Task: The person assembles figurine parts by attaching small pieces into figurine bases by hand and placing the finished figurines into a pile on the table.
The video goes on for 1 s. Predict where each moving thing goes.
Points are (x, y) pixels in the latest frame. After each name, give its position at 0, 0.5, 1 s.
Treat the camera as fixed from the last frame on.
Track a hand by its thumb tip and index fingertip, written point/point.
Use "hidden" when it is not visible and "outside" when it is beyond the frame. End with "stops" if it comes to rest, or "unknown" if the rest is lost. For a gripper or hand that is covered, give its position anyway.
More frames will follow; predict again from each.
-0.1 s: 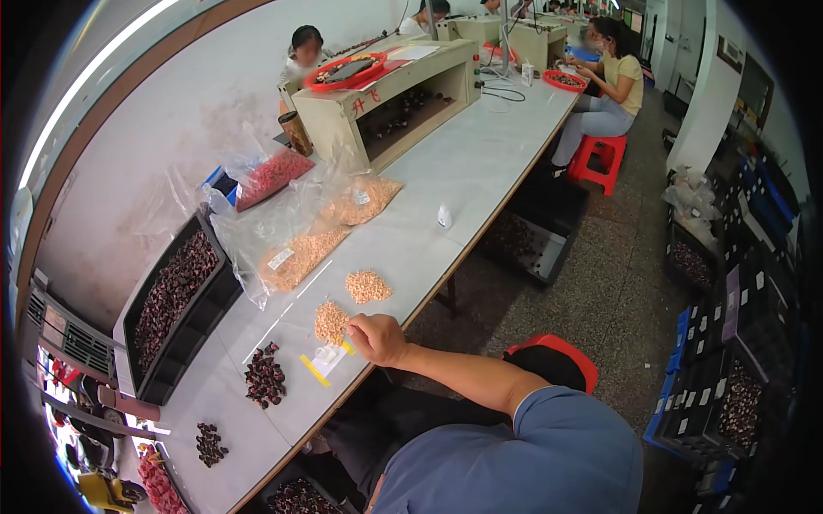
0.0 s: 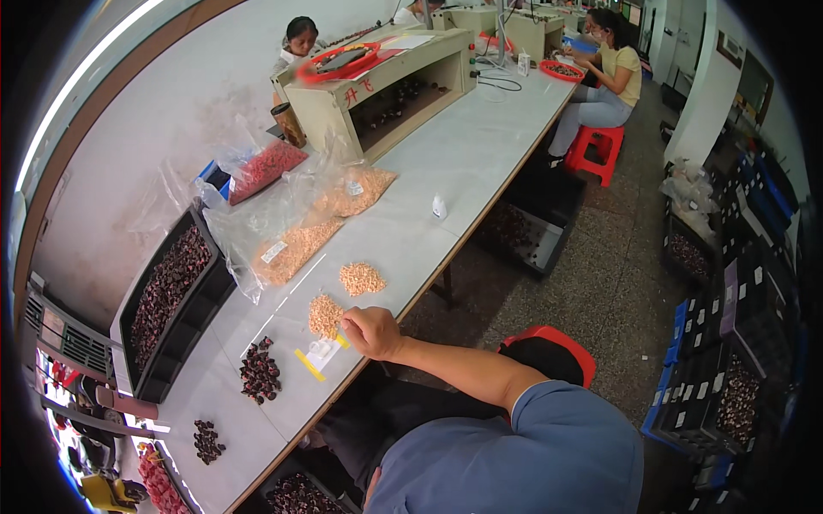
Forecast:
left hand: (378, 454)/(384, 438) (403, 459)/(403, 446) (405, 502)/(402, 488)

